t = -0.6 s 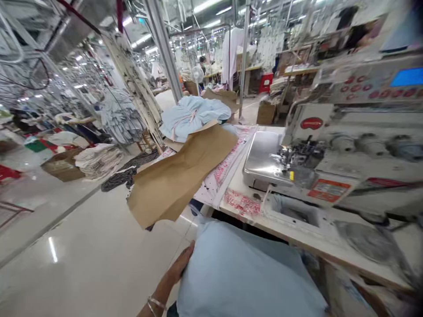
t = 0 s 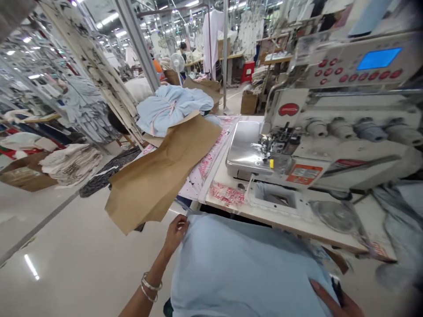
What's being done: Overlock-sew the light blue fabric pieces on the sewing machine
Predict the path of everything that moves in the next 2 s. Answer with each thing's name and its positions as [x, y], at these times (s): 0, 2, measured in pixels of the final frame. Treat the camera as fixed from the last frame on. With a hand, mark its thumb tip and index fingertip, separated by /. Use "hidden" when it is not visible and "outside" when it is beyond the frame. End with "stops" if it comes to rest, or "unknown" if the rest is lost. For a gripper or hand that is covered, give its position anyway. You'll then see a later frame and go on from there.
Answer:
left hand: [189, 221]/[187, 224] [330, 306]/[318, 305]

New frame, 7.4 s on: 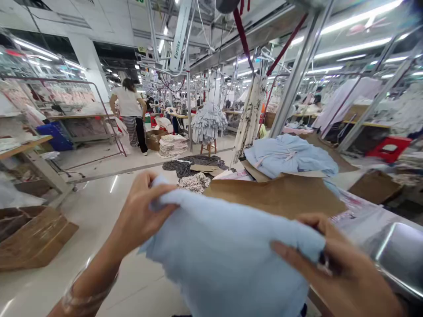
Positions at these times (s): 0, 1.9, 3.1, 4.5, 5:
brown paper pattern sheet: [281, 195] hidden hidden [365, 204] [365, 204]
light blue fabric panels: [228, 251] [256, 217] [249, 219] [282, 231] [284, 214]
left hand: [176, 198]/[178, 192] [272, 172]/[264, 173] [261, 163]/[263, 164] [328, 206]/[321, 197] [248, 258]/[240, 247]

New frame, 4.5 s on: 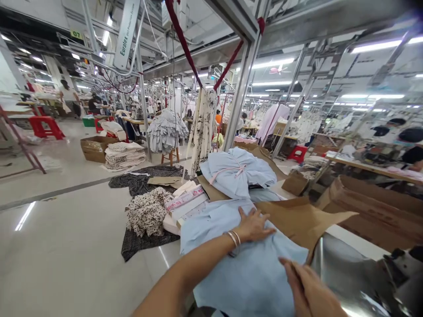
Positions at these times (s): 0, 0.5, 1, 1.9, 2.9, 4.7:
light blue fabric panels: [241, 260] [240, 243] stops
long light blue fabric piece: hidden outside outside outside outside [300, 308]
left hand: [278, 227]/[270, 215] outside/[197, 302] outside/[221, 316] outside [277, 204]/[270, 198] outside
right hand: [292, 268]/[283, 261] outside outside outside unknown

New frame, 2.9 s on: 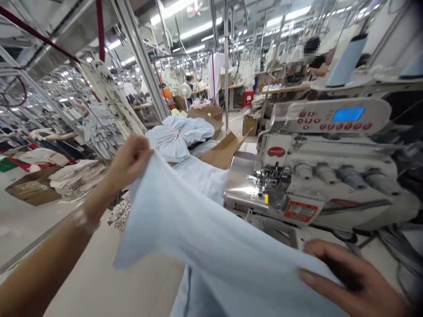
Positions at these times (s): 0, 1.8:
long light blue fabric piece: [211, 242] [204, 209]
left hand: [155, 155]/[152, 152] [249, 186]/[238, 196]

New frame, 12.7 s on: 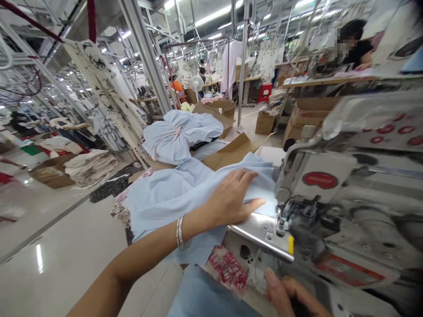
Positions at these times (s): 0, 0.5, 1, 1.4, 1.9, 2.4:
long light blue fabric piece: [202, 189] [207, 199] stops
long light blue fabric piece: [205, 298] [205, 298] outside outside outside [201, 279]
left hand: [263, 196]/[261, 176] [185, 287]/[187, 287] outside [185, 307]/[185, 301] outside [173, 157]/[180, 154]

